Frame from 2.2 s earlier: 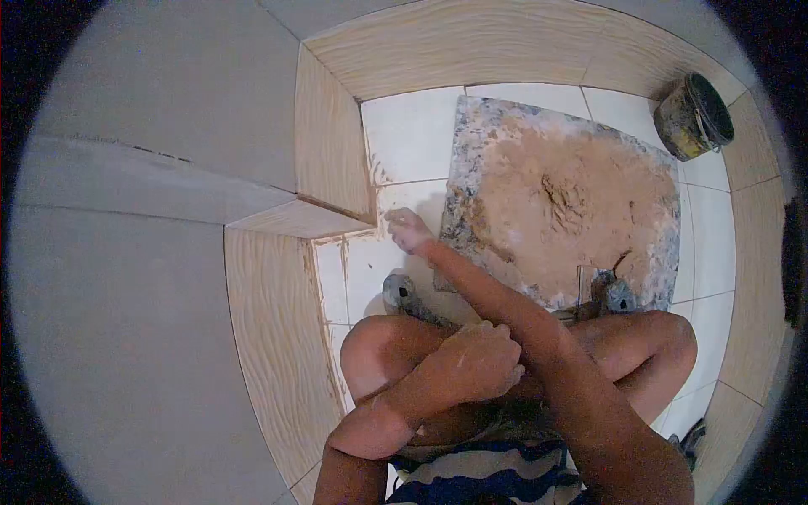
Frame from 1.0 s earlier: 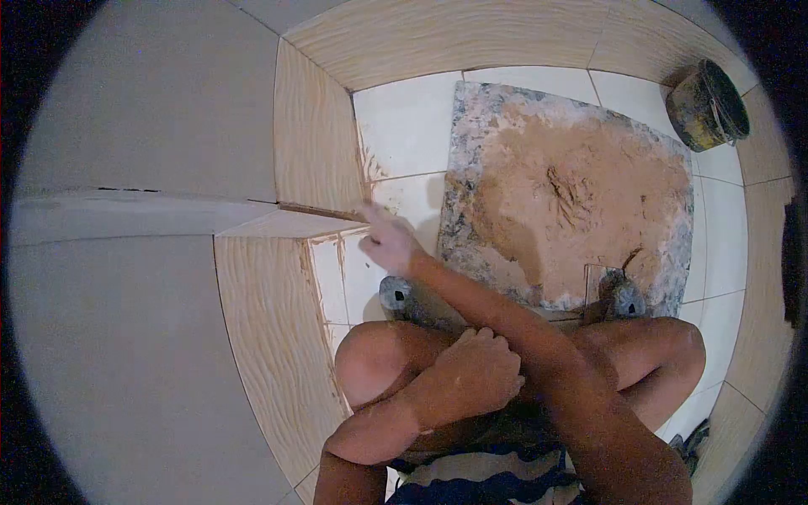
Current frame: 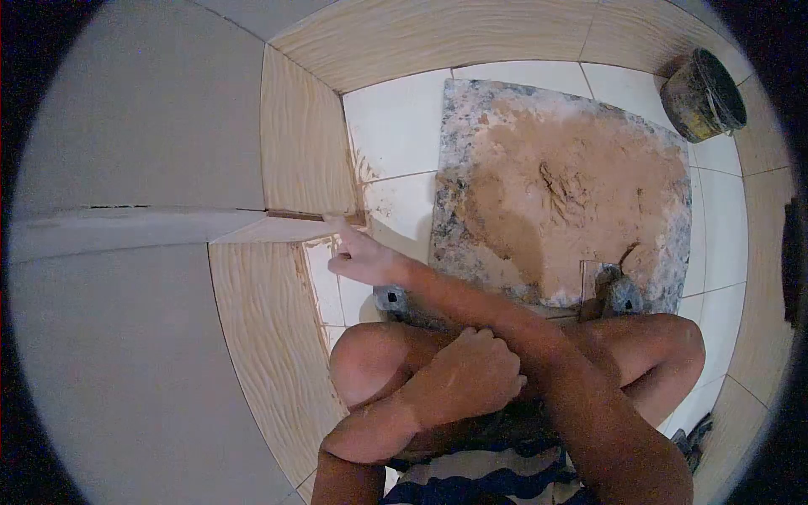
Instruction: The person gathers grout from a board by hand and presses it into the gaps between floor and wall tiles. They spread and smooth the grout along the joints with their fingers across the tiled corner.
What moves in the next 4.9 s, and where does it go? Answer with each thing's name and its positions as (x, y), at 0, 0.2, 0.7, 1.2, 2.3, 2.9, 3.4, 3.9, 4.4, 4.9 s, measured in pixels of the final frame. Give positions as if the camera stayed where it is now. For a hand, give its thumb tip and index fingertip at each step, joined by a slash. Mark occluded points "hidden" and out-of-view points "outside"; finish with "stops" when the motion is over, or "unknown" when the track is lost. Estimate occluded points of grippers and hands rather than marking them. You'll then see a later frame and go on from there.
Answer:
tan grout paste: (331, 220) (367, 214) (359, 216) (364, 219) (320, 214) (351, 177) (366, 221) (360, 181) (360, 186) (408, 146)
left hand: (519, 382)/(496, 376) (513, 373)/(493, 368) (512, 371)/(492, 367) (516, 365)/(497, 360) (524, 374)/(504, 365) (506, 378)/(515, 364) (514, 392)/(506, 372) (502, 383)/(493, 368) (490, 386)/(486, 372) (488, 392)/(484, 374)
right hand: (334, 263)/(334, 221) (354, 236)/(356, 200) (364, 260)/(367, 212) (368, 260)/(373, 213) (338, 267)/(330, 221) (350, 190)/(356, 166) (379, 263)/(372, 215) (369, 203)/(363, 187) (376, 201)/(363, 191) (428, 158)/(407, 153)

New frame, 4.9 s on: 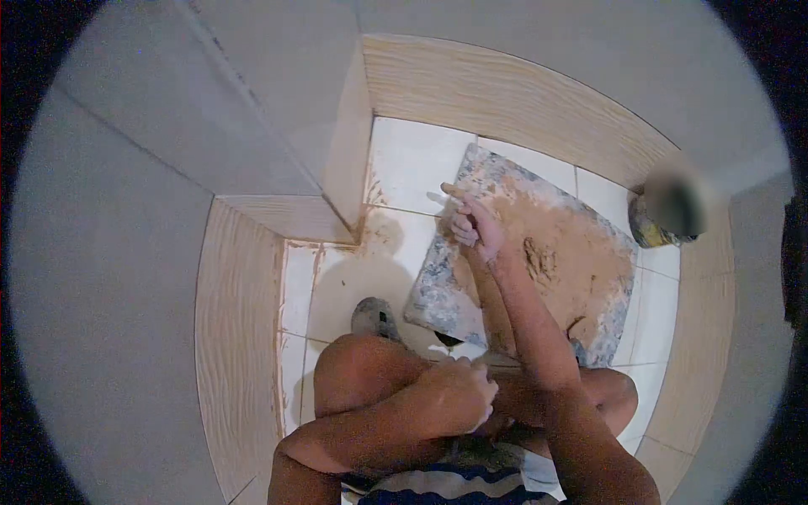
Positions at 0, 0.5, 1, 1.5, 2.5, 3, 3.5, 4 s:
tan grout paste: (447, 188) (557, 255) (553, 260) (533, 250) (373, 137) (373, 130) (378, 132) (373, 146)
left hand: (488, 407)/(479, 394) (487, 411)/(471, 402) (483, 411)/(469, 399) (485, 431)/(478, 411) (483, 417)/(489, 395) (476, 421)/(495, 399) (485, 414)/(498, 392) (477, 415)/(489, 405)
right hand: (462, 205)/(442, 194) (555, 260)/(560, 245) (549, 268)/(559, 256) (536, 262)/(545, 250) (372, 170)/(374, 143) (366, 153)/(374, 128) (379, 156)/(380, 132) (381, 176)/(374, 166)

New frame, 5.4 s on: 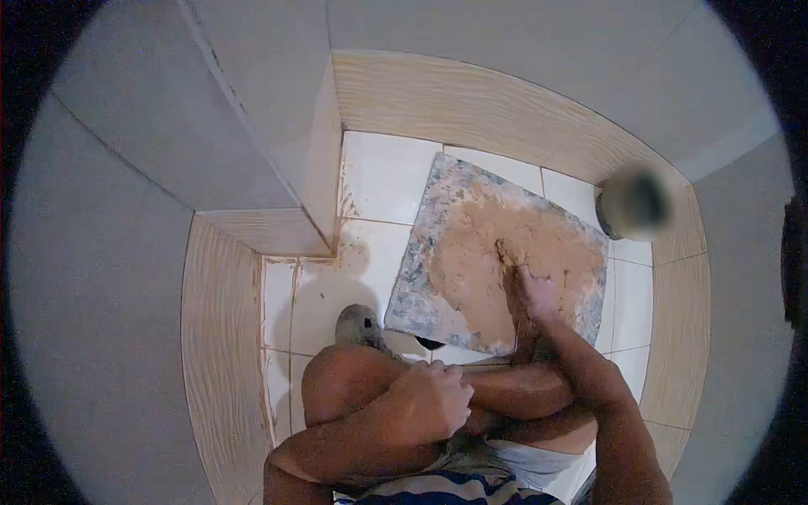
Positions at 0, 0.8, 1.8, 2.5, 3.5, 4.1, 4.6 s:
tan grout paste: (516, 263) (374, 167) (465, 191) (474, 207) (344, 138) (353, 144) (343, 140)
left hand: (468, 412)/(457, 395) (460, 420)/(461, 401) (470, 421)/(460, 402) (465, 424)/(461, 404) (467, 413)/(470, 408) (476, 430)/(485, 387) (471, 427)/(479, 390)
right hand: (525, 288)/(524, 266) (380, 166)/(371, 172) (454, 200)/(458, 198) (466, 212)/(457, 212) (345, 157)/(346, 141) (352, 158)/(348, 145) (334, 153)/(332, 150)

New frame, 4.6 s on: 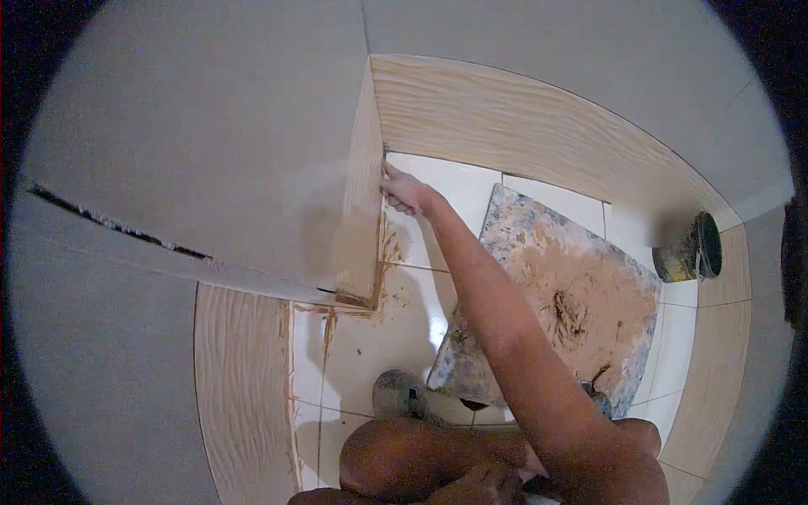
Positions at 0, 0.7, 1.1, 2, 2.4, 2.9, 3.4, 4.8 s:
tan grout paste: (385, 165) (387, 189) (385, 187) (511, 204) (597, 310) (582, 331) (432, 196) (387, 152)
left hand: outside/(526, 491) outside/(530, 490) outside/(531, 488) outside/(521, 494) outside/(507, 492) outside/(505, 497) outside/(502, 501) (528, 502)/(537, 489)
right hand: (374, 183)/(372, 176) (392, 222)/(380, 199) (383, 220)/(382, 176) (512, 203)/(504, 201) (596, 316)/(595, 310) (583, 345)/(586, 333) (432, 196)/(432, 195) (379, 186)/(388, 152)

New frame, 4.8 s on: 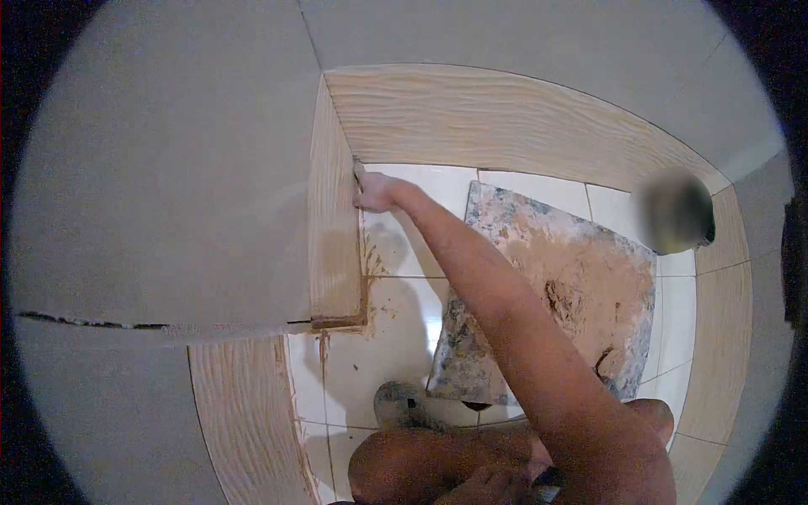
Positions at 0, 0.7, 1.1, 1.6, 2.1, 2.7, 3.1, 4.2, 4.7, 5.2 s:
tan grout paste: (357, 165) (357, 168) (360, 192) (358, 171) (359, 174) (361, 172) (357, 162) (361, 191) (363, 167) (359, 166)
left hand: (533, 503)/(542, 488) (536, 500)/(549, 483) outside/(564, 493) (539, 497)/(551, 479) (542, 495)/(554, 474) (526, 495)/(542, 477) (528, 486)/(538, 481) (549, 497)/(560, 481) outside/(538, 481) (524, 504)/(532, 478)
right hand: (353, 201)/(359, 165) (356, 201)/(358, 173) (373, 225)/(362, 194) (355, 204)/(355, 175) (371, 214)/(370, 197) (360, 196)/(360, 175) (356, 194)/(363, 174) (357, 215)/(358, 192) (370, 190)/(373, 167) (354, 180)/(348, 166)

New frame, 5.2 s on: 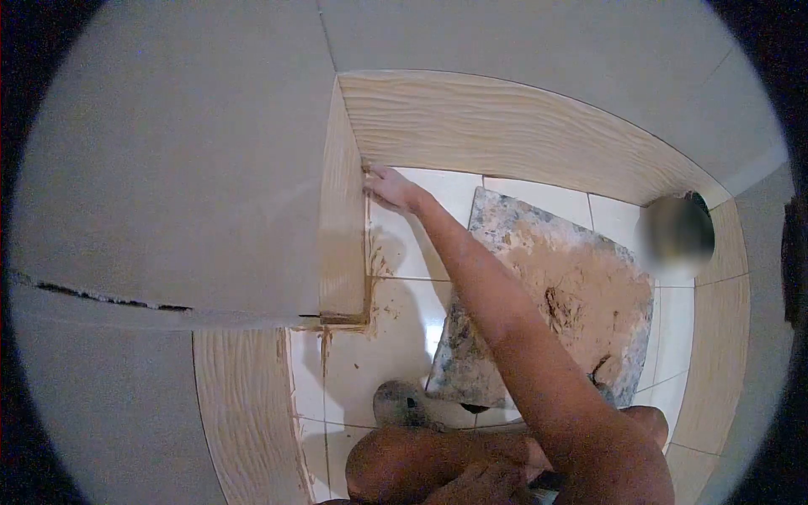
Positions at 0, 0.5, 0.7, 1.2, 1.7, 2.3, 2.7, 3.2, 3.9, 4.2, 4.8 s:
tan grout paste: (367, 168) (369, 167) (370, 167) (407, 169) (368, 166) (437, 171) (585, 281) (579, 309) (554, 303) (394, 182) (365, 169)
left hand: (520, 504)/(529, 479) (524, 500)/(532, 476) (518, 496)/(526, 472) (517, 495)/(522, 472) (520, 494)/(521, 473) outside/(516, 490) outside/(511, 492) unknown
right hand: (362, 182)/(357, 168) (385, 174)/(361, 161) (384, 177)/(374, 168) (415, 176)/(397, 170) (388, 174)/(363, 161) (458, 192)/(442, 172) (581, 287)/(582, 273) (577, 312)/(582, 305) (558, 321)/(561, 312) (389, 214)/(387, 192) (355, 192)/(363, 167)

